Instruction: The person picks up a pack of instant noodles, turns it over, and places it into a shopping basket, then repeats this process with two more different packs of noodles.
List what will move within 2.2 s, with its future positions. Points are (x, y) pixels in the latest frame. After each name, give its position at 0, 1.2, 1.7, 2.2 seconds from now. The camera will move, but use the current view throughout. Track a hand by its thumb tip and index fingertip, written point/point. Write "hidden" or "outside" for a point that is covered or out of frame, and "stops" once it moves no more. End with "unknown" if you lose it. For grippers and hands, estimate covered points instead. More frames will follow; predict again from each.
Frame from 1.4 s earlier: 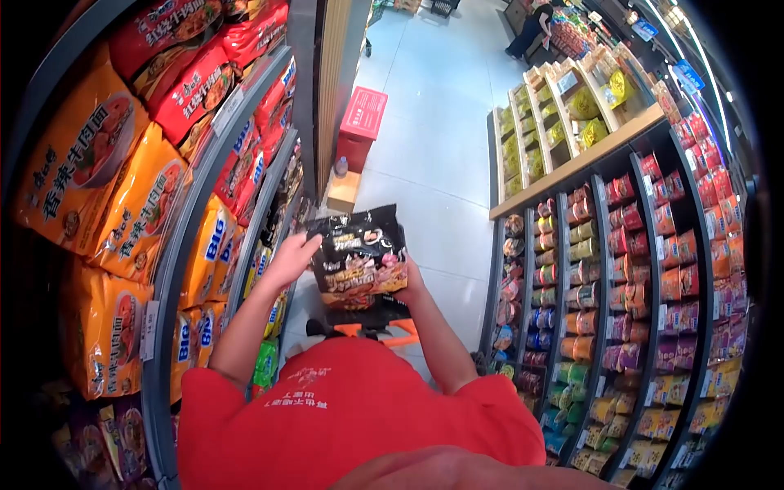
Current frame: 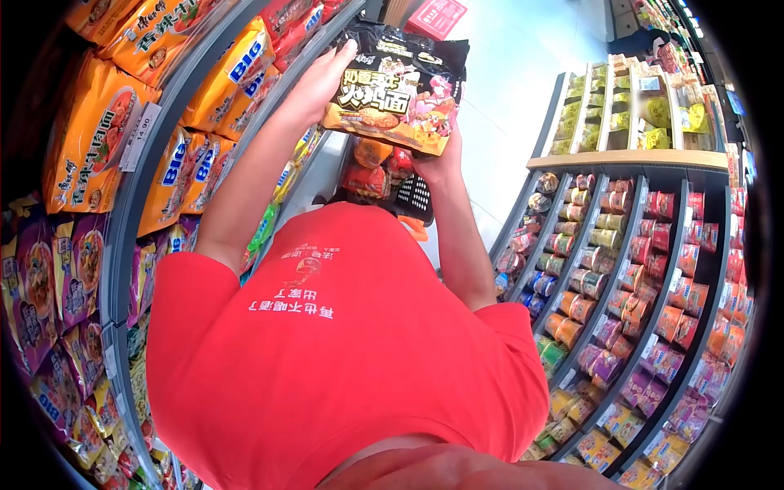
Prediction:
black instant noodle pack: (396, 88) (375, 95) (352, 108) (390, 103)
left hand: (354, 43)/(371, 54) (322, 54)/(349, 58) (322, 64)/(345, 67) (334, 56)/(349, 66)
right hand: (450, 108)/(421, 95) (410, 131)/(418, 121) (364, 173)/(401, 137) (438, 140)/(432, 120)

